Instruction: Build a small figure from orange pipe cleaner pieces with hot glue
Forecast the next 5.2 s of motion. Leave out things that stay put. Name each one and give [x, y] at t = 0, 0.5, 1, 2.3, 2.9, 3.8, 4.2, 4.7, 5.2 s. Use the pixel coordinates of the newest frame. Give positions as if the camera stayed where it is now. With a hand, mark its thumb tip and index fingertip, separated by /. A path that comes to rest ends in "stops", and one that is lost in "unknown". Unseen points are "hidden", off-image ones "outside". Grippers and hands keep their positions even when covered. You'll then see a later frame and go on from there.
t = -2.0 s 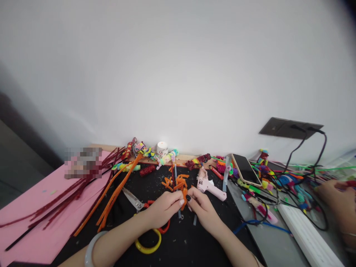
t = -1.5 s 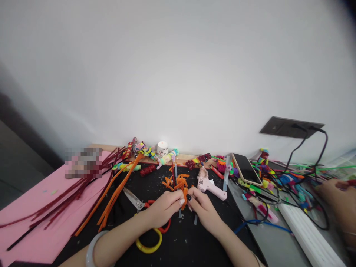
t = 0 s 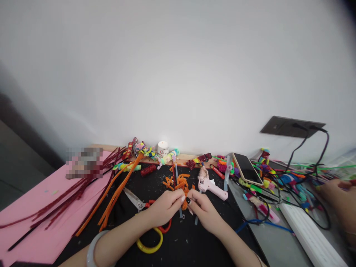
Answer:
short orange pipe cleaner piece: [186, 195] [186, 193] [171, 171] [172, 168] stops
thin orange pipe cleaner piece: hidden hidden hidden [170, 179] [170, 179] [173, 181] [174, 181] [175, 181] [186, 192]
left hand: [185, 197]/[178, 206] [184, 194]/[180, 205] [168, 178]/[172, 180] [166, 174]/[162, 176] [167, 168]/[161, 171] [172, 177]/[170, 180] [173, 179]/[170, 180] [173, 180]/[173, 179] [182, 194]/[186, 192]
right hand: [187, 198]/[190, 209] [189, 196]/[192, 204] [197, 189]/[197, 193] [195, 190]/[200, 192] [193, 191]/[194, 192] [193, 189]/[197, 189] [193, 191]/[199, 171] [197, 187]/[196, 176] [189, 195]/[185, 197]

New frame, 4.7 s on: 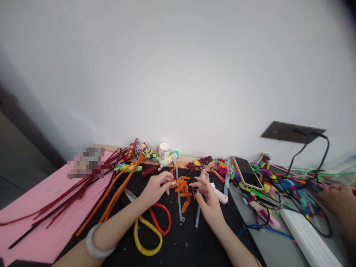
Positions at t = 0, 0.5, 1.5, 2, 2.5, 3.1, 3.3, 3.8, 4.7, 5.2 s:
thin orange pipe cleaner piece: [175, 183] [185, 194] [182, 193] [185, 192] [182, 190] [184, 192] [183, 191] [182, 189] [184, 189] [181, 187]
left hand: [173, 182]/[173, 181] [182, 197]/[186, 194] [181, 189]/[178, 197] [181, 192]/[182, 197] [179, 187]/[178, 195] [180, 190]/[180, 197] [180, 188]/[179, 197] [179, 186]/[179, 194] [179, 187]/[179, 194] [179, 185]/[180, 190]
right hand: [197, 190]/[196, 179] [189, 198]/[185, 200] [190, 196]/[188, 192] [193, 193]/[192, 188] [194, 190]/[195, 196] [193, 193]/[191, 191] [198, 190]/[198, 186] [207, 184]/[210, 192] [192, 196]/[190, 186] [192, 193]/[191, 196]

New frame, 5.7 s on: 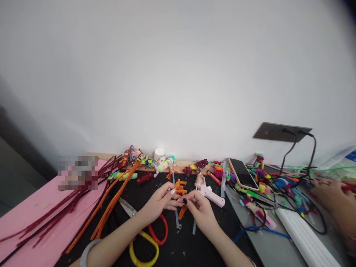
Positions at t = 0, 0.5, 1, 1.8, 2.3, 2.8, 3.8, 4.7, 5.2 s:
pale pink hot glue gun: [205, 189] [205, 189] [205, 189] [205, 189] [205, 189] [205, 189] [202, 188] [201, 183] [193, 191]
thin orange pipe cleaner piece: [176, 186] [154, 168] [155, 169] [158, 170] [159, 171] [162, 172] [168, 177] [168, 179] [171, 184]
left hand: [177, 189]/[175, 192] [157, 173]/[157, 175] [157, 174]/[159, 176] [159, 175]/[160, 177] [160, 176]/[161, 179] [164, 176]/[164, 179] [167, 181]/[167, 189] [167, 182]/[168, 187] [169, 186]/[171, 191]
right hand: [186, 199]/[185, 202] [198, 188]/[199, 190] [197, 190]/[196, 194] [190, 180]/[190, 183] [189, 168]/[184, 160] [189, 159]/[184, 161] [211, 198]/[207, 188] [197, 189]/[198, 201] [186, 197]/[185, 202]

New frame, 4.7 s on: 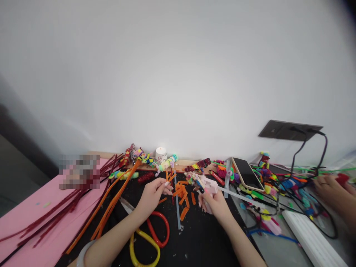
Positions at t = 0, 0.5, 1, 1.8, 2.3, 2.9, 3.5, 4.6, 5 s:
pale pink hot glue gun: [205, 184] [196, 192] [196, 192] [196, 191] [196, 191] [197, 190] [199, 188] [201, 188] [202, 188]
thin orange pipe cleaner piece: [170, 179] [174, 184] [173, 185] [174, 185] [174, 184] [173, 184] [173, 183] stops
right hand: [200, 189]/[201, 202] [189, 198]/[187, 203] [188, 198]/[184, 194] [190, 197]/[190, 205] [190, 197]/[194, 210] [191, 195]/[193, 208] [191, 194]/[191, 203] unknown

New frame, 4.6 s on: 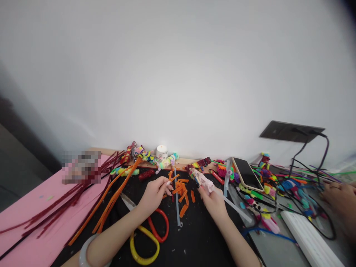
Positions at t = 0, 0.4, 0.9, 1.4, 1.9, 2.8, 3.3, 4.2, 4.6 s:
thin orange pipe cleaner piece: [174, 179] [174, 178] [174, 179] [179, 188] [181, 193] [183, 195] stops
fuzzy orange pipe cleaner piece: [193, 196] [193, 196] [193, 196] [186, 190] [187, 190] [187, 191] [188, 190] [185, 195] [183, 195]
left hand: [169, 182]/[170, 188] [169, 182]/[170, 187] [170, 182]/[172, 189] [175, 187]/[177, 196] [179, 193]/[180, 203] [181, 195]/[180, 205] [181, 197]/[182, 202] [177, 195]/[174, 207] [178, 198]/[174, 208]

